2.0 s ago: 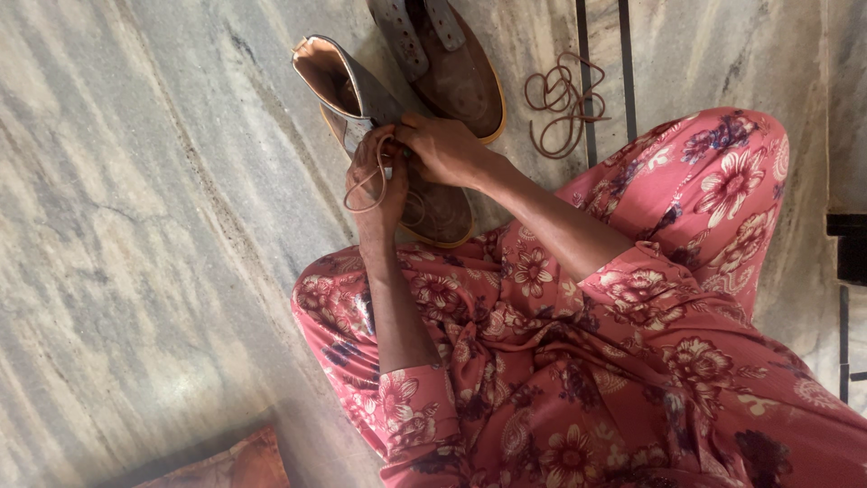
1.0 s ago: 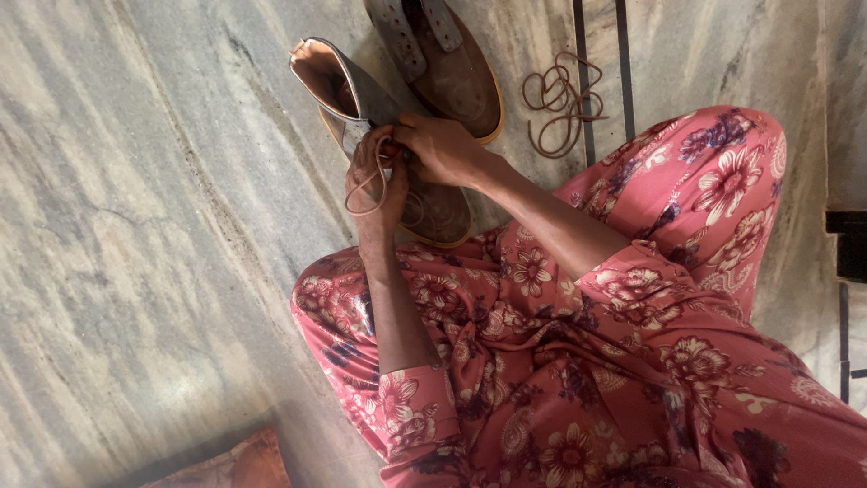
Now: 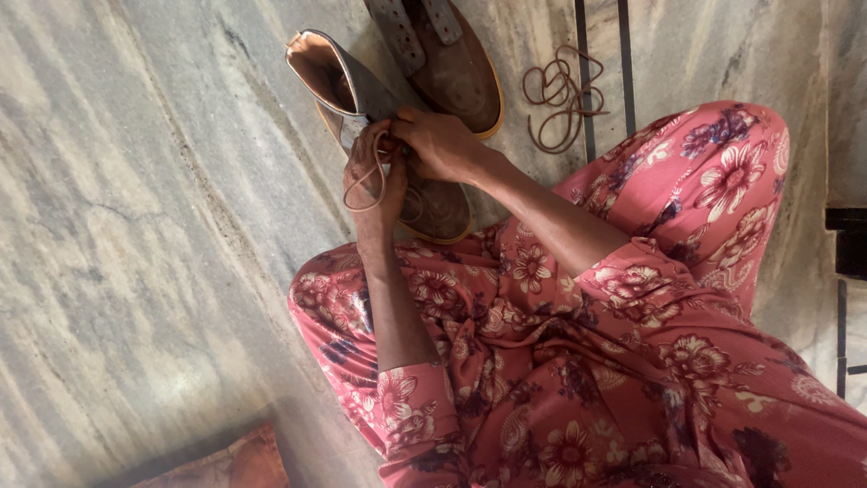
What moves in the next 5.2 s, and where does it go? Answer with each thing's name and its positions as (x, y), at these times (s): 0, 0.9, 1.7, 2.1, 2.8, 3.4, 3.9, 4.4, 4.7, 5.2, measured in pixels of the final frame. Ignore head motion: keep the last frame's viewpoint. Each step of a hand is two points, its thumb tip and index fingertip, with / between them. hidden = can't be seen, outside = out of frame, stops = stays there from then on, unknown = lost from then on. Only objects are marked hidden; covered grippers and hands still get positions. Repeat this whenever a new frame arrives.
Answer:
brown shoelace: (378, 175) (377, 174) (378, 165) (342, 182) (345, 184) (346, 159) (324, 167) (331, 161) (352, 150) (337, 170)
left hand: (397, 150)/(386, 122) (398, 148)/(386, 122) (323, 162)/(321, 144) (241, 183)/(257, 168) (247, 165)/(268, 166) (244, 167)/(250, 162) (183, 224)/(181, 210) (190, 210)/(193, 196) (234, 175)/(232, 160) (230, 197)/(221, 179)
right hand: (409, 158)/(393, 133) (409, 159)/(392, 134) (407, 151)/(413, 142) (385, 192)/(366, 177) (414, 195)/(412, 190) (405, 133)/(406, 133) (417, 112)/(418, 114) (425, 99)/(415, 107) (439, 54)/(445, 55) (388, 138)/(382, 144)

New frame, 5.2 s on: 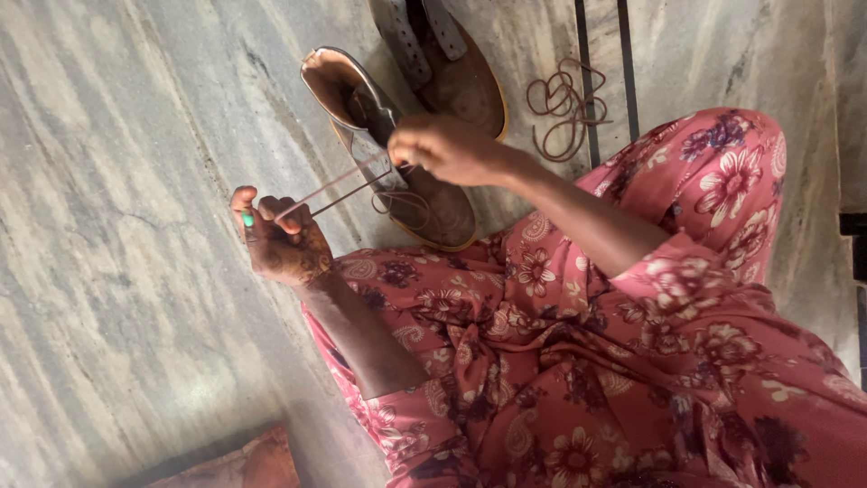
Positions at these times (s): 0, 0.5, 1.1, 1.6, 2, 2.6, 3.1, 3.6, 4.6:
brown ankle boot: (393, 155) (393, 155) (393, 155) (429, 156) (418, 159) (419, 151) (410, 148) (404, 147) (413, 142)
brown shoelace: (352, 183) (366, 162) (350, 185) (329, 240) (299, 273) (349, 248) (348, 215) (340, 214) (577, 67)
left hand: (252, 209)/(244, 192) (311, 179)/(303, 162) (222, 217)/(248, 212) (136, 366)/(157, 345) outside (205, 344)/(203, 305) (420, 149)/(420, 130) (414, 141)/(403, 116) (397, 142)/(390, 140)
right hand: (401, 153)/(395, 159) (419, 107)/(409, 111) (481, 63)/(488, 62) (423, 151)/(444, 125) (431, 136)/(440, 131) (442, 130)/(444, 129) (443, 132)/(437, 128) (446, 130)/(435, 126) outside

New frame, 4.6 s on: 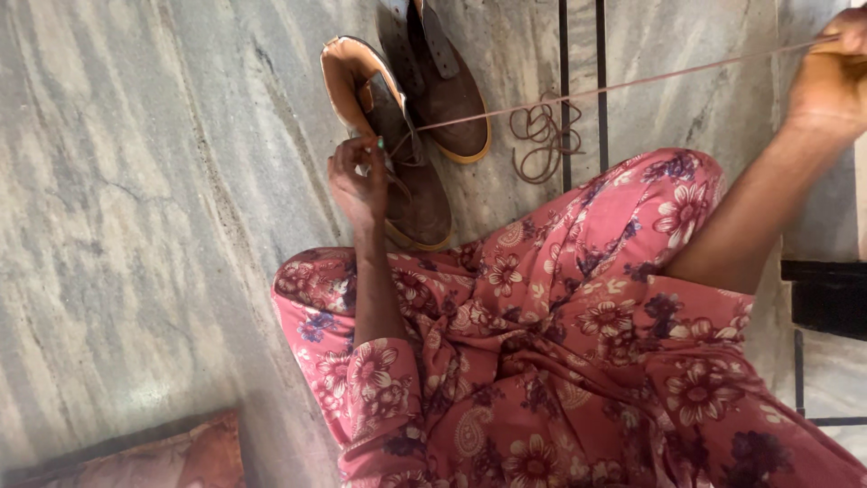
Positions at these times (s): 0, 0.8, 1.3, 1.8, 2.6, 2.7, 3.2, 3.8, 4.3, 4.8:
brown ankle boot: (389, 148) (390, 143) (394, 149) (391, 158) (391, 158) (391, 158) (396, 164) (402, 163) (403, 157) (399, 156)
brown shoelace: (542, 103) (468, 124) (395, 190) (364, 152) (409, 149) (404, 149) (352, 175) (425, 163) (349, 169) (342, 168)
left hand: (374, 145)/(367, 142) (365, 149)/(367, 147) (368, 154)/(367, 142) (300, 173)/(305, 162) (370, 168)/(365, 153) (350, 166)/(348, 156) (119, 304)/(107, 292) (415, 121)/(416, 106) (413, 123)/(406, 117) (408, 123)/(402, 110)
right hand: outside (380, 126)/(364, 107) (385, 137)/(365, 114) (403, 158)/(388, 133) (444, 134)/(448, 117) (441, 130)/(446, 113) (420, 125)/(419, 127) (422, 126)/(418, 119) (420, 123)/(414, 115) (418, 117)/(411, 116)

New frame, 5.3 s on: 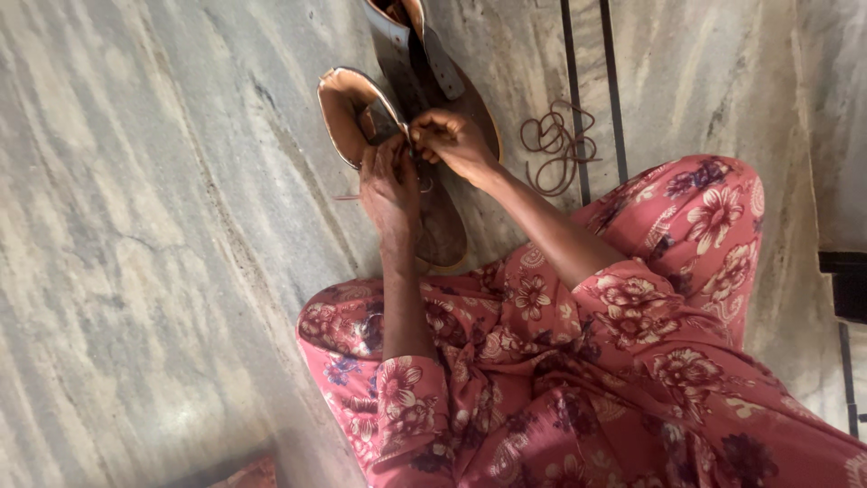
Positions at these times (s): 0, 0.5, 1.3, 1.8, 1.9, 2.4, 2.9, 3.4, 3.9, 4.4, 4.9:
brown shoelace: (349, 197) (472, 103) (414, 148) (419, 142) (440, 123) (471, 116) (436, 137) (430, 137) (415, 155) (437, 128) (450, 124)
left hand: (404, 154)/(398, 136) (380, 167)/(371, 162) (347, 166)/(355, 168) (364, 170)/(372, 171) (365, 171)/(372, 171) (371, 171)/(374, 173) (371, 171)/(375, 172) (376, 169)/(380, 174) (375, 171)/(375, 165) stops
right hand: (416, 135)/(412, 134) (670, 11)/(646, 26) (430, 160)/(431, 122) (452, 123)/(467, 125) (477, 89)/(492, 97) (693, 3)/(688, 2) (473, 97)/(469, 91) (469, 97)/(462, 92) (418, 155)/(420, 129) (504, 73)/(491, 59) (564, 56)/(567, 42)

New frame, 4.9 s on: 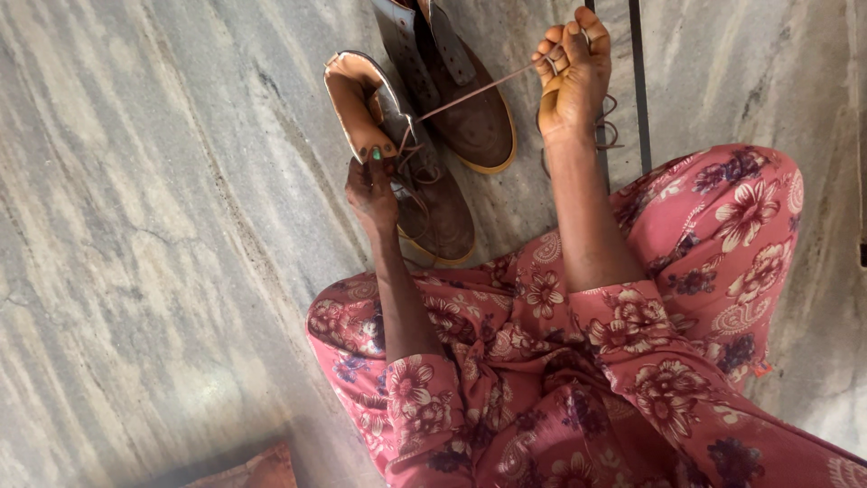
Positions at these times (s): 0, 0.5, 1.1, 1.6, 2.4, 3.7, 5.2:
brown shoelace: (447, 106) (427, 135) (410, 165) (401, 174) (407, 182) (410, 196) (346, 159)
left hand: (375, 153)/(377, 149) (375, 154)/(374, 146) (377, 152)/(376, 146) (375, 155)/(378, 147) (377, 157)/(379, 152) (379, 157)/(382, 156) (182, 260)/(185, 242)
right hand: (570, 29)/(574, 13) (452, 87)/(445, 81) (409, 138)/(402, 131) (393, 148)/(383, 114) (398, 133)/(401, 121) (400, 157)/(389, 140) (429, 130)/(426, 100)

